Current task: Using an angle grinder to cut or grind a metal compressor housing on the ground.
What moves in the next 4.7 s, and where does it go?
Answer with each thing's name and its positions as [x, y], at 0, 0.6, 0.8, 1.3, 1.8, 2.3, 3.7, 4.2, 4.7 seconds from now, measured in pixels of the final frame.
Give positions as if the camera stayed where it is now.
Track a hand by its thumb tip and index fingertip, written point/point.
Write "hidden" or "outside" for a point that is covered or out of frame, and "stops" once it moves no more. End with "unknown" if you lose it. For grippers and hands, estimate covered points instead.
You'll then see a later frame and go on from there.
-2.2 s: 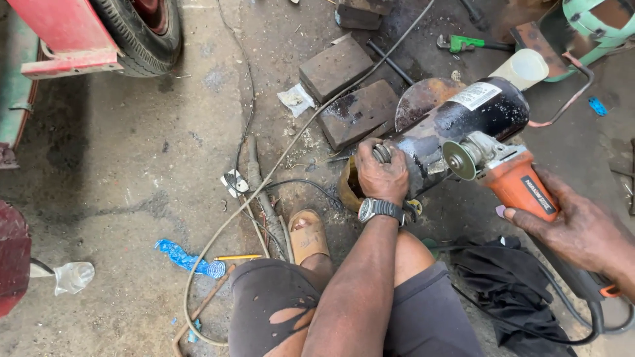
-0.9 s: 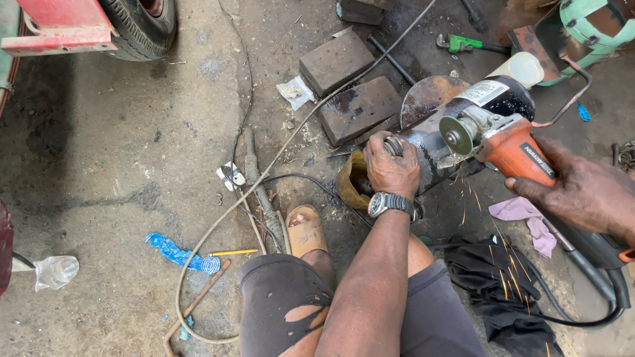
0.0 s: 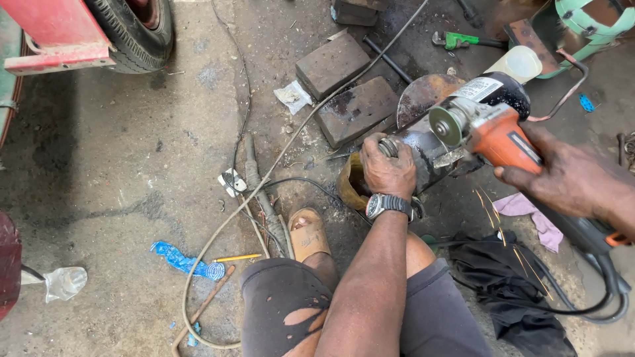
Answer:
orange and black angle grinder: [506, 145] [517, 160] [529, 187] [506, 147] [523, 172] [524, 170] hidden hidden [553, 169]
right hand: [498, 169]/[519, 129] [507, 187]/[529, 141] [514, 204]/[541, 161] [495, 169]/[512, 129] [512, 193]/[537, 147] [514, 192]/[534, 150] unknown

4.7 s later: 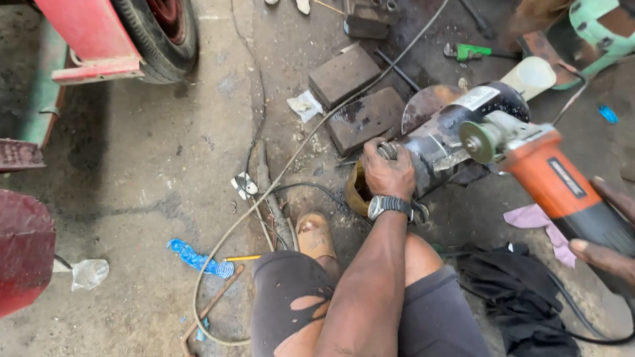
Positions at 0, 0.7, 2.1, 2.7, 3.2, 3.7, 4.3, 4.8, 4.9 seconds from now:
orange and black angle grinder: [550, 178] [526, 180] [499, 150] [498, 148] [489, 139] [516, 167] [525, 177] [523, 176] [529, 184]
right hand: [567, 241]/[594, 177] [559, 240]/[566, 181] [527, 200]/[538, 142] [526, 198]/[539, 141] [513, 184]/[527, 129] [546, 221]/[552, 162] [553, 234]/[561, 173] [552, 234]/[560, 174] [558, 241]/[566, 181]

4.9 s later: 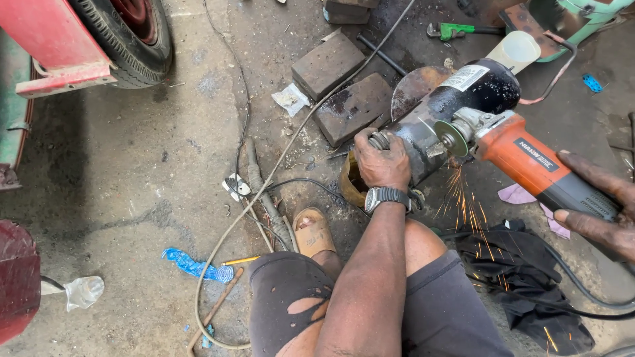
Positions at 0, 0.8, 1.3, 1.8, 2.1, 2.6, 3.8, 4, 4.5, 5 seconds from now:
orange and black angle grinder: [525, 160] [506, 139] [512, 148] [520, 156] [509, 142] [503, 135] [519, 151] [512, 147] stops
right hand: [558, 215]/[561, 153] [538, 193]/[542, 132] [543, 201]/[547, 140] [554, 211]/[558, 150] [541, 198]/[545, 136] [535, 193]/[540, 131] [550, 204]/[554, 143] [542, 199]/[548, 137] stops

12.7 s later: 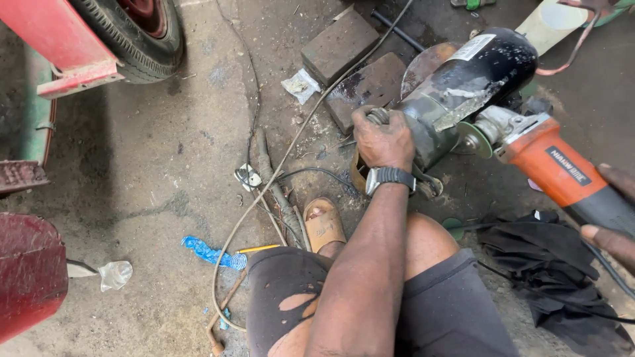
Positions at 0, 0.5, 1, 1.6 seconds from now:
orange and black angle grinder: hidden [548, 170] [549, 157] [547, 157]

